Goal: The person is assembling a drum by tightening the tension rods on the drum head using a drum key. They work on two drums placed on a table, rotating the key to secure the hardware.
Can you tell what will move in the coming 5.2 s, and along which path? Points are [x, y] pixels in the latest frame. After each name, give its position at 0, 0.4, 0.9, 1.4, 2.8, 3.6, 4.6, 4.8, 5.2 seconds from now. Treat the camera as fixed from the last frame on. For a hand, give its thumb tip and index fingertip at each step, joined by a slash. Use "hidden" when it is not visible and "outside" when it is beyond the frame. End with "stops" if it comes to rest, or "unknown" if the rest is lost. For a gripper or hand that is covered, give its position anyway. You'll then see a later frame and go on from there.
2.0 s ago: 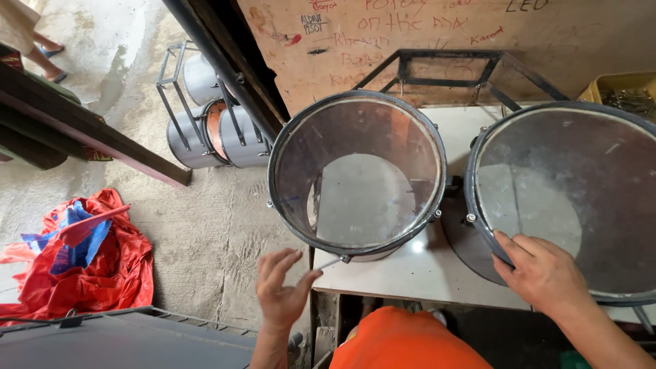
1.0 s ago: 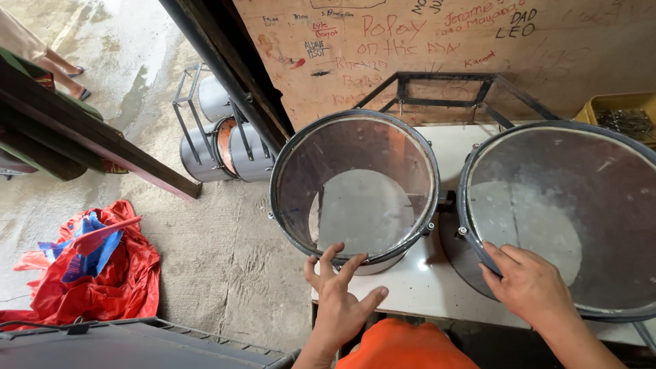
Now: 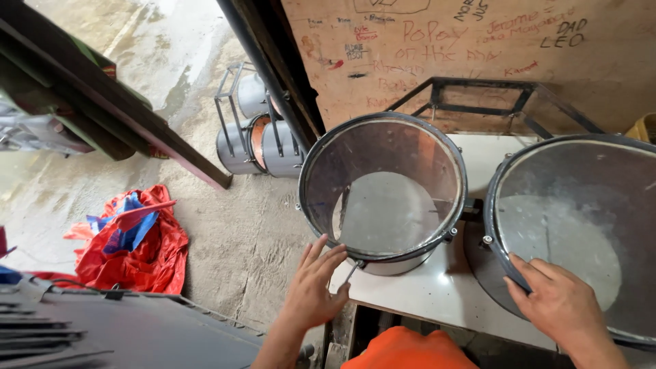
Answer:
small silver L-shaped drum key: [351, 274] [350, 254] [294, 207] [292, 202] [296, 201] [300, 201] [305, 204] [302, 207] [298, 209]
left hand: [347, 281]/[350, 253] [337, 250]/[350, 249] [297, 214]/[298, 208] [293, 203]/[293, 200] [287, 185]/[291, 189] [312, 194]/[298, 177] [319, 200]/[295, 197] [313, 207]/[289, 200] [301, 215]/[286, 199]
right hand: [513, 278]/[515, 253] [513, 277]/[515, 254] [515, 277]/[520, 254] [514, 272]/[520, 251] [363, 207]/[362, 179] [355, 206]/[356, 177] [351, 204]/[353, 177] [351, 206]/[354, 178] [356, 205]/[357, 178]

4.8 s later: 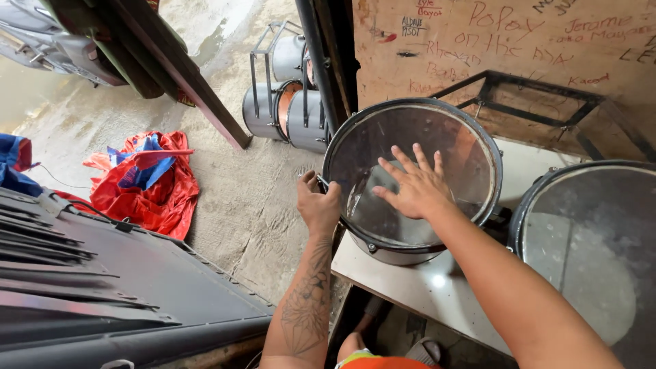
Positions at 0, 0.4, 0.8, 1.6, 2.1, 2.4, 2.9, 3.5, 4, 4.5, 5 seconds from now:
small silver L-shaped drum key: [322, 181] [317, 183] [317, 181] [324, 166] [320, 177] [316, 177] [306, 179] [302, 173] hidden hidden hidden
left hand: [333, 184]/[311, 172] [319, 189]/[308, 171] [319, 190]/[313, 174] [321, 162]/[318, 183] [324, 177]/[311, 186] [318, 175]/[305, 185] [310, 169]/[318, 186] [313, 169]/[315, 181] [334, 162]/[313, 181] [333, 164]/[315, 183] [337, 158]/[318, 171]
right hand: [373, 190]/[381, 163] [378, 190]/[384, 163] [382, 192]/[386, 163] [382, 188]/[385, 159] [379, 189]/[382, 160] [380, 188]/[384, 159] [384, 188]/[388, 160] stops

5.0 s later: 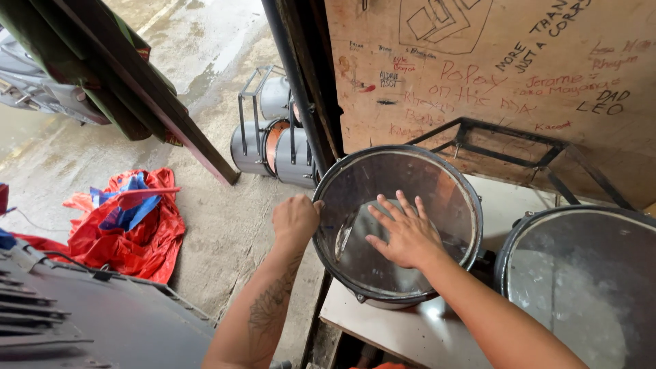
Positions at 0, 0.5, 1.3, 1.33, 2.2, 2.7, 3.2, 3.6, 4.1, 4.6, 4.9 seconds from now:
small silver L-shaped drum key: hidden hidden hidden hidden [319, 223] [310, 226] [308, 228] [305, 231] [307, 227] [325, 165] [337, 159]
left hand: [323, 206]/[304, 219] [322, 203]/[306, 212] [332, 214]/[323, 215] [334, 213]/[323, 214] [334, 214]/[325, 223] [327, 223]/[302, 229] [319, 234]/[311, 239] [316, 236]/[307, 223] [317, 228]/[310, 237] [324, 167]/[324, 166] [335, 159]/[337, 156]
right hand: [370, 241]/[371, 211] [369, 240]/[371, 210] [365, 224]/[365, 203] stops

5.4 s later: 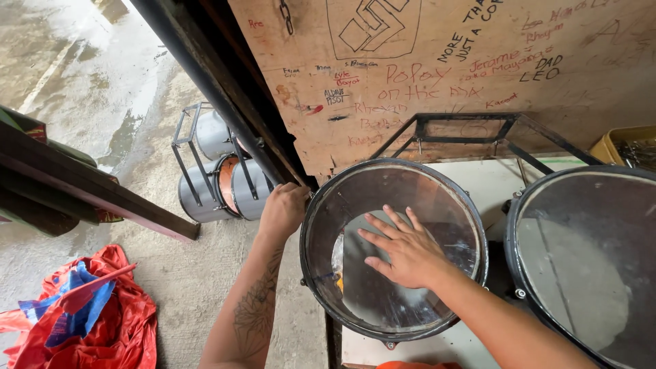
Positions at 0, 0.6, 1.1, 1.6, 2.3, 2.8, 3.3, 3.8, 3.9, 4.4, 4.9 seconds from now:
small silver L-shaped drum key: hidden hidden hidden hidden [324, 199] [303, 200] [323, 181] [325, 199] [324, 194] [313, 201] [303, 194]
left hand: [307, 194]/[308, 191] [306, 186]/[306, 202] [321, 174]/[304, 186] [342, 203]/[332, 176] [330, 202]/[326, 197] [297, 206]/[294, 198] [320, 173]/[320, 170] [339, 200]/[329, 191] [336, 195]/[328, 192] [317, 211]/[310, 192] [294, 193]/[291, 194]

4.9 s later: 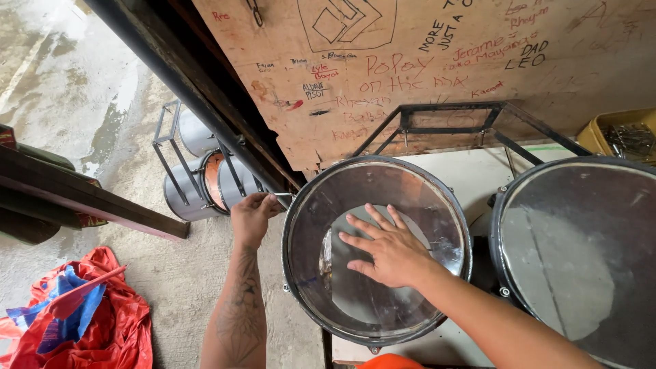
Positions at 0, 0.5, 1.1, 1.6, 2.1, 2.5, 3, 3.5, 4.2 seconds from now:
small silver L-shaped drum key: [282, 195] [305, 184] [306, 193] [292, 201] [290, 193] [323, 172] [361, 148] [358, 149] hidden
left hand: [273, 195]/[271, 196] [311, 186]/[306, 175] [316, 193]/[306, 192] [297, 213]/[291, 195] [292, 198]/[289, 194] [307, 178]/[302, 180] [361, 151]/[358, 147] [358, 153]/[357, 150] [354, 156]/[356, 155]

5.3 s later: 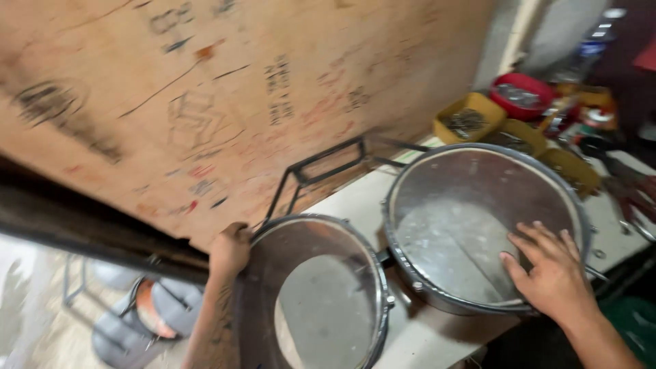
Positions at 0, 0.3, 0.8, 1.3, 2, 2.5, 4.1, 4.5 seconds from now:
small silver L-shaped drum key: hidden [268, 222] [281, 203] hidden hidden hidden [336, 179] [336, 179]
left hand: [248, 230]/[249, 228] [250, 223]/[246, 232] [269, 209]/[269, 217] [300, 196]/[265, 204] [298, 203]/[266, 206] [295, 211]/[264, 214] [578, 157]/[547, 143] [578, 154]/[543, 140]
right hand: [504, 258]/[509, 238] [520, 263]/[528, 240] [517, 264]/[522, 242] [566, 268]/[567, 244] [535, 171]/[527, 155] [529, 178]/[519, 164] outside outside

